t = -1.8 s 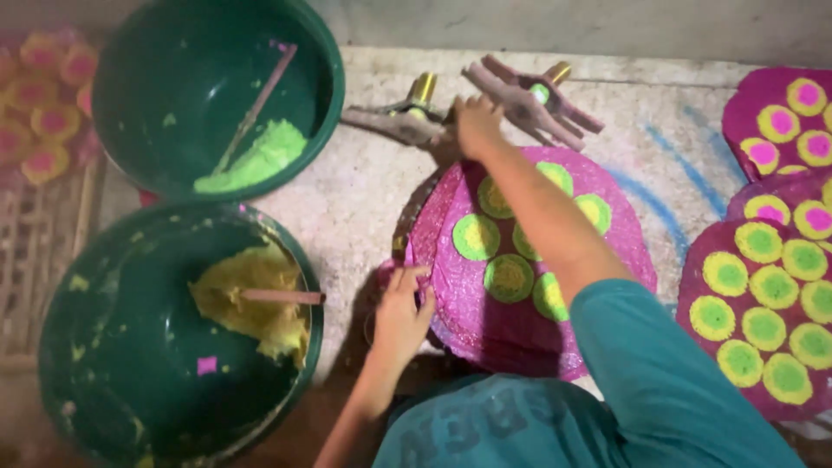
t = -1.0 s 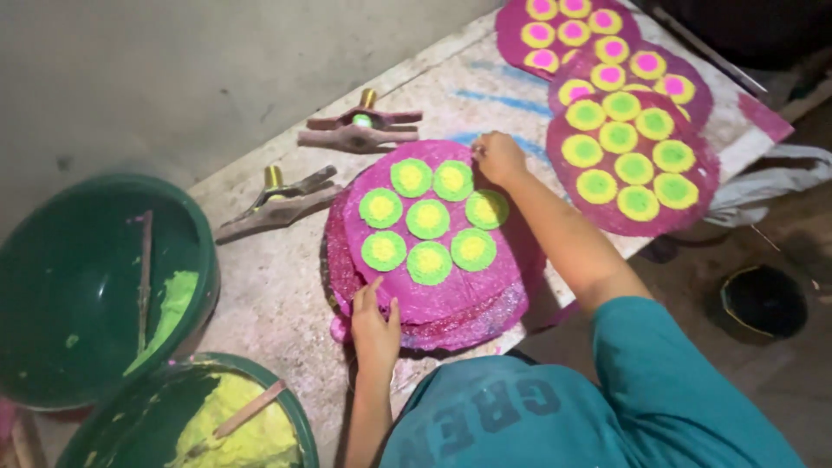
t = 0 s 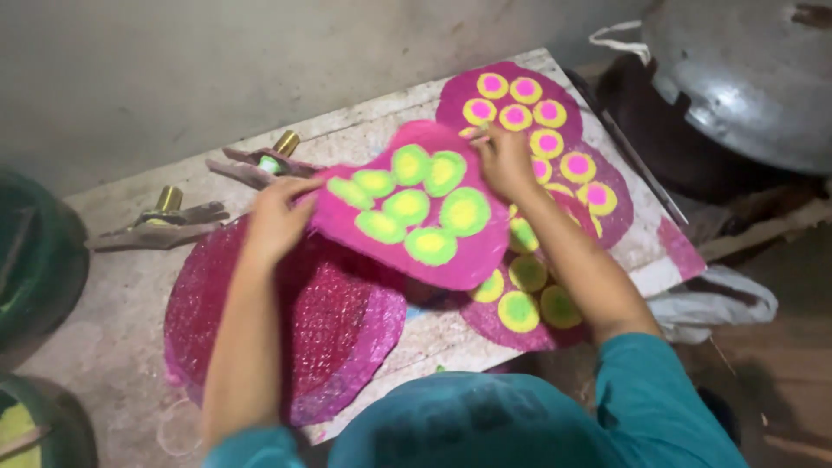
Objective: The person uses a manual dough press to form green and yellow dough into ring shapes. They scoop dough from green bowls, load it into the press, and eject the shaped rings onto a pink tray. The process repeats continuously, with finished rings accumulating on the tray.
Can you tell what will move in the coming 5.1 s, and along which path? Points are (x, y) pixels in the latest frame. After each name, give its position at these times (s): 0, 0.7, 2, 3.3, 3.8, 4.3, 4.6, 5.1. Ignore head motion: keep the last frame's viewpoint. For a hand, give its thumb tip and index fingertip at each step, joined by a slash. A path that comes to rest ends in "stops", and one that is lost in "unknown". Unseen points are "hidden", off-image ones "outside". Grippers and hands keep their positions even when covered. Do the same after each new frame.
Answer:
wooden dough press with brass nozzle and green dough: (268, 166) (268, 166) (267, 143) (197, 320) (203, 333) (289, 233) (322, 224) (325, 233)
pink mat with yellow-centered green dough rounds: (411, 208) (441, 173) stops
thin white guide ring: (182, 426) (182, 426) (187, 370) (216, 356) (216, 356) (221, 351) (223, 347) (233, 301)
left hand: (313, 201)/(319, 180) (232, 290)/(226, 273) (205, 365)/(197, 365) (83, 354)/(108, 344) (79, 366)/(110, 353) (254, 368)/(197, 327) (252, 368)/(201, 332) (226, 306)/(203, 276)
right hand: (473, 143)/(470, 139) (507, 189)/(509, 179) (313, 192)/(297, 176) (234, 303)/(286, 305) (234, 318)/(276, 326) (332, 222)/(330, 260) (370, 226)/(356, 260) (371, 234)/(361, 273)

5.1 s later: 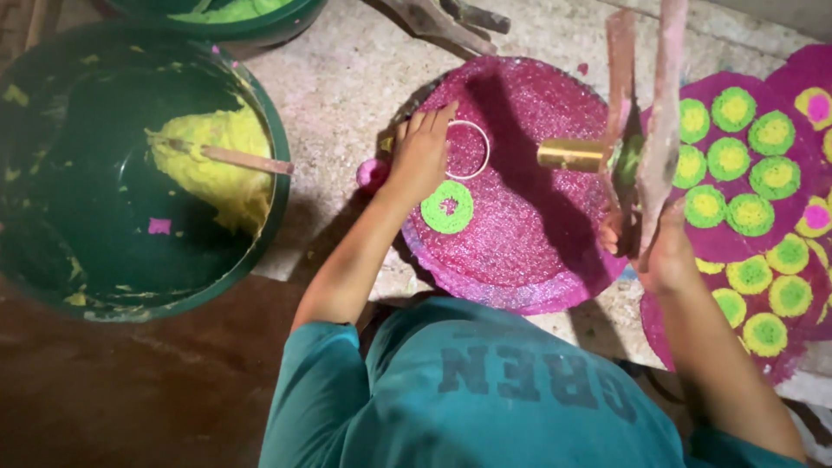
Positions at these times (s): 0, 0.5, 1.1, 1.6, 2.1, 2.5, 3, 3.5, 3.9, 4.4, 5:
wooden dough press with brass nozzle and green dough: (634, 159) (505, 133) (481, 116) (474, 124) (632, 95) (702, 192) (499, 391) outside (303, 381) (51, 155) outside
thin white guide ring: (462, 148) (459, 150) (455, 153) (455, 153) (458, 149) (497, 110) (524, 111) stops
left hand: (448, 147)/(451, 102) (405, 43)/(431, 50) (382, 58)/(396, 76) (385, 60)/(397, 78) (481, 176)/(444, 112) (513, 138)/(493, 59) (546, 441)/(572, 414) outside/(452, 449) (285, 422)/(316, 382) (107, 196)/(91, 159) (175, 10)/outside
right hand: (690, 199)/(612, 216) (556, 135)/(551, 185) (517, 120)/(546, 151) (510, 126)/(525, 155) (677, 132)/(622, 160) (714, 247)/(653, 250) (581, 433)/(599, 358) outside (518, 259)/(530, 247) outside outside

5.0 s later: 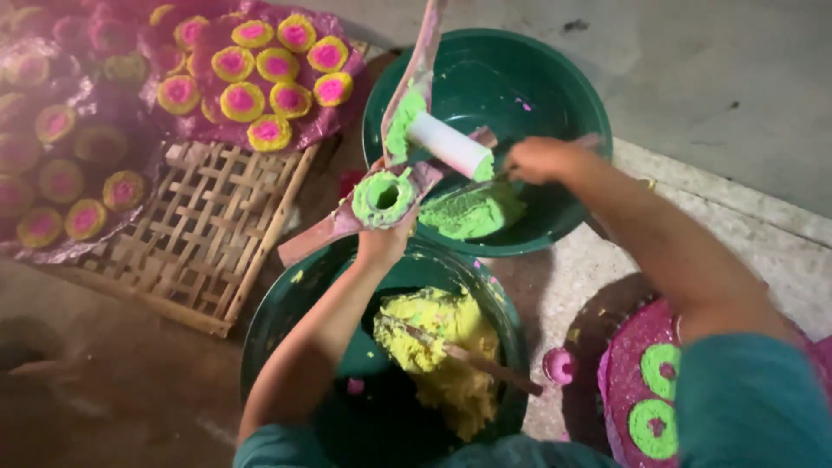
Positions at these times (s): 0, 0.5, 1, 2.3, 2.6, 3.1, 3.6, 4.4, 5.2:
wooden dough press with brass nozzle and green dough: (394, 179) (401, 162) (379, 147) (411, 215) (429, 217) (460, 292) (460, 305) (402, 238) (592, 362)
wooden spatula with green dough: (526, 166) (537, 195) (531, 208) (496, 293) (515, 296) (582, 297) (601, 343) (516, 296) (537, 218)
left hand: (418, 200)/(395, 159) (426, 165)/(407, 138) (406, 161)/(376, 131) (415, 232)/(398, 202) (434, 246)/(426, 209) (469, 315)/(466, 258) (466, 335)/(470, 275) (418, 257)/(408, 223) (527, 398)/(558, 351)
right hand: (513, 179)/(505, 175) (535, 213)/(535, 200) (513, 222)/(489, 208) (517, 349)/(500, 311) (525, 326)/(518, 288) (542, 342)/(533, 327) (518, 385)/(540, 360) (513, 304)/(496, 267) (773, 342)/(642, 226)

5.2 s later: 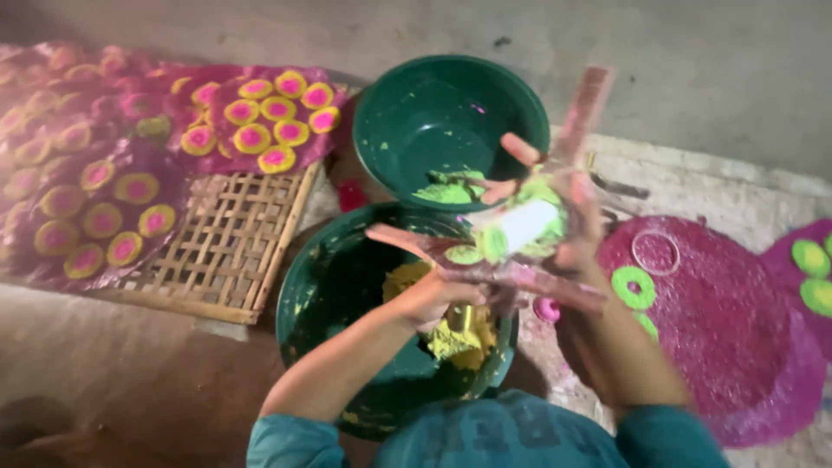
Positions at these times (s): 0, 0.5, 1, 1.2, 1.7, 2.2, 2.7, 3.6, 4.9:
wooden dough press with brass nozzle and green dough: (510, 247) (609, 370) (737, 392) (767, 423) (757, 371) (639, 364) (626, 286) (611, 284) (778, 307)
round tray stacked with pink mesh mats: (695, 325) (695, 325) (629, 321) (596, 315) (620, 303) (649, 314) stops
thin white guide ring: (655, 252) (655, 252) (655, 252) (655, 252) (655, 252) (655, 252) (655, 252) (655, 252) (590, 272)
left hand: (478, 297)/(499, 260) (613, 418)/(627, 382) (577, 240)/(572, 222) (535, 239)/(542, 237) (545, 369)/(521, 339) (552, 254)/(620, 246) (533, 221)/(552, 225) (526, 218)/(542, 226) (586, 303)/(589, 241)
right hand: (586, 178)/(514, 139) (649, 406)/(659, 360) outside/(720, 421) outside/(740, 449) (751, 449)/(712, 397) (710, 386)/(646, 414) (678, 311)/(655, 349) (648, 311)/(646, 345) outside/(761, 338)

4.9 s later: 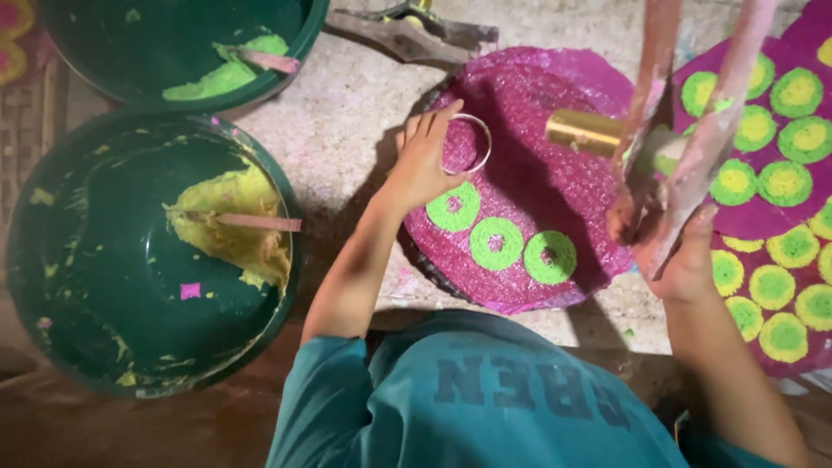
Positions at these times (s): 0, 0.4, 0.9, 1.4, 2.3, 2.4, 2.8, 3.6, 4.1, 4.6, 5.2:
wooden dough press with brass nozzle and green dough: (660, 149) (556, 147) (476, 122) (481, 102) (638, 113) (642, 132) (661, 167) (690, 183) (708, 195) (520, 340) (225, 309)
thin white guide ring: (462, 144) (459, 146) (459, 146) (459, 146) (461, 152) (463, 155) (462, 153) (463, 148) (487, 116) (509, 81) (509, 81)
left hand: (466, 181)/(457, 102) (440, 88)/(483, 51) (337, 44)/(381, 63) (356, 21)/(391, 47) (472, 180)/(444, 109) (476, 180)/(450, 110) (473, 183)/(454, 117) (480, 171)/(484, 117) (502, 155)/(491, 64) (568, 399)/(572, 364) (160, 328)/(179, 283)
right hand: (720, 216)/(642, 189) (615, 185)/(576, 210) (520, 134)/(531, 173) (519, 118)/(524, 121) (686, 145)/(632, 175) (684, 166)/(626, 193) (699, 220)/(637, 232) (715, 237)/(657, 217) (730, 250)/(666, 224) (584, 349)/(599, 292) (379, 375)/(396, 321)

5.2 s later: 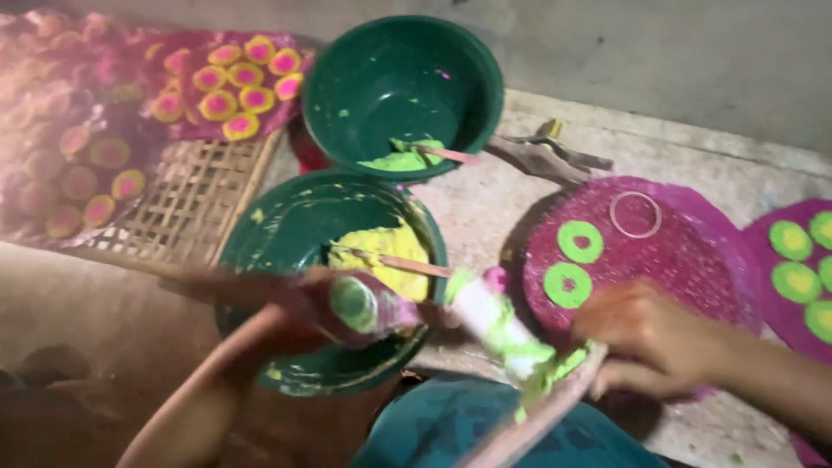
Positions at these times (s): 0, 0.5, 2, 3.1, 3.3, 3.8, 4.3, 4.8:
wooden dough press with brass nozzle and green dough: (435, 325) (369, 217) (333, 108) (374, 212) (335, 212) (360, 235) (330, 216) (295, 162)
wooden spatula with green dough: (442, 153) (442, 153) (437, 146) (450, 204) (518, 198) (456, 223) (478, 213) (410, 210)
left hand: (364, 335)/(376, 305) (370, 258)/(378, 239) (354, 111)/(329, 97) (395, 229)/(378, 189) (360, 231)/(344, 204) (378, 256)/(356, 212) (342, 221)/(329, 191) (316, 172)/(292, 140)
right hand: (590, 392)/(592, 357) (417, 180)/(391, 160) (426, 163)/(421, 162) (425, 230)/(406, 220) (493, 216)/(463, 207) (434, 253)/(406, 241) (465, 234)/(439, 214) (417, 223)/(400, 196)

